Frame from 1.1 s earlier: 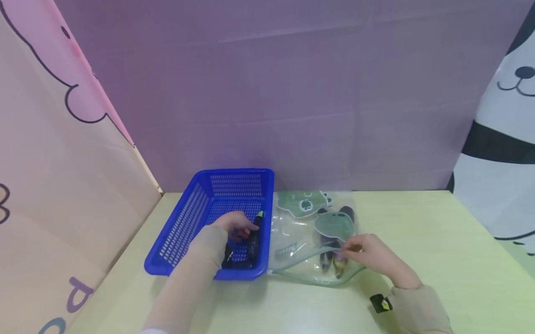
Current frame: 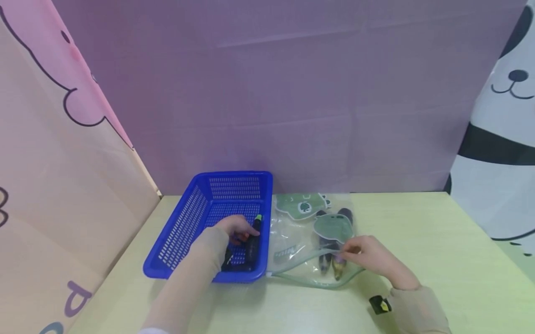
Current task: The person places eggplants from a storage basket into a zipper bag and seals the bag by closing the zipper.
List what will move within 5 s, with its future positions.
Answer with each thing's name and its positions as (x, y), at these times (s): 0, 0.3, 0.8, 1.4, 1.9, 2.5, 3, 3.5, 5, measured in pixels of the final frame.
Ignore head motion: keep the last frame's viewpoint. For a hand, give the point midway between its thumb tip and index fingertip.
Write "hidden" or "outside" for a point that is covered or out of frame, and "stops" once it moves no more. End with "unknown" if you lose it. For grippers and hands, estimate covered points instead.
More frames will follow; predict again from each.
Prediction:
dark purple eggplant with green stem: (253, 241) (253, 239) (253, 235) (253, 232) (254, 229) (256, 224) (254, 220) (254, 216) (259, 209)
left hand: (257, 232) (257, 232) (257, 228) (257, 225) (258, 224) (260, 221) (259, 218) (259, 214) (263, 205)

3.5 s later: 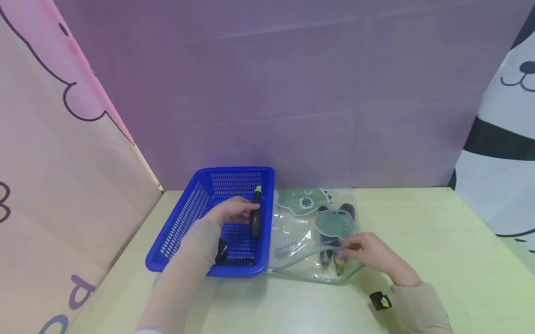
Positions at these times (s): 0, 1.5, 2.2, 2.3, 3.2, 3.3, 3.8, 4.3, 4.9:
dark purple eggplant with green stem: (256, 212) (261, 205) (271, 206) (271, 206) (284, 206) (286, 208) (300, 223) (309, 233) (316, 253)
left hand: (260, 210) (264, 201) (274, 201) (275, 201) (288, 199) (290, 201) (305, 216) (315, 226) (322, 246)

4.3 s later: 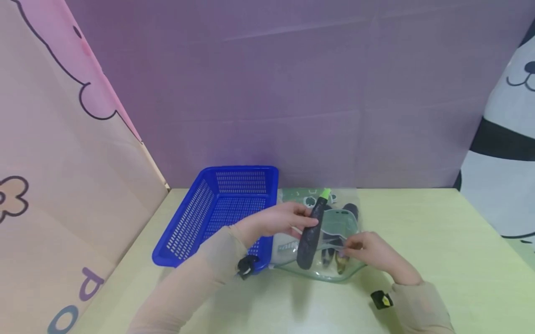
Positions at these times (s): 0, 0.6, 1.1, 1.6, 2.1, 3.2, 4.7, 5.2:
dark purple eggplant with green stem: (312, 231) (318, 251) (318, 266) (312, 278) (310, 281) (315, 280) (316, 267) (319, 257)
left hand: (319, 225) (324, 244) (324, 261) (318, 273) (318, 276) (321, 271) (314, 255) (314, 248)

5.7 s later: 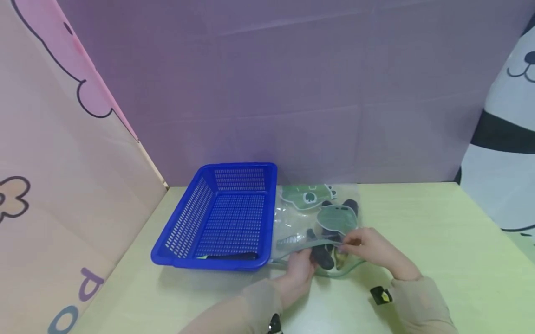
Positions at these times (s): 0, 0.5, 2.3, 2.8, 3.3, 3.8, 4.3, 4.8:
dark purple eggplant with green stem: (320, 251) (320, 252) hidden (317, 223) stops

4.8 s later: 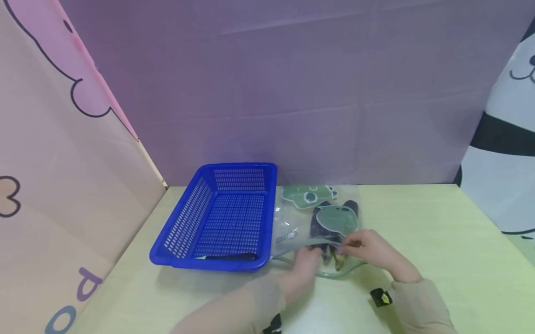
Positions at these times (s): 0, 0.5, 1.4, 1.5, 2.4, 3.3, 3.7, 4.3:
left hand: (322, 244) (335, 266) (345, 258) (344, 253) (309, 207) (270, 211) (265, 218) (258, 250)

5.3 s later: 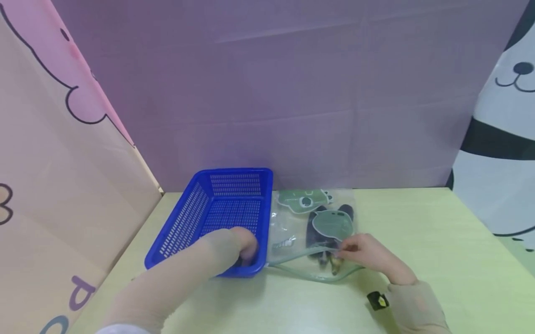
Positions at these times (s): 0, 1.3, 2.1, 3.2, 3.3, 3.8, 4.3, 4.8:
dark purple eggplant with green stem: (237, 263) (234, 259) (238, 237) (240, 212) (238, 210) (233, 196) (250, 187) (271, 183)
left hand: (248, 262) (249, 257) (254, 218) (232, 196) (228, 195) (216, 190) (230, 187) (248, 190)

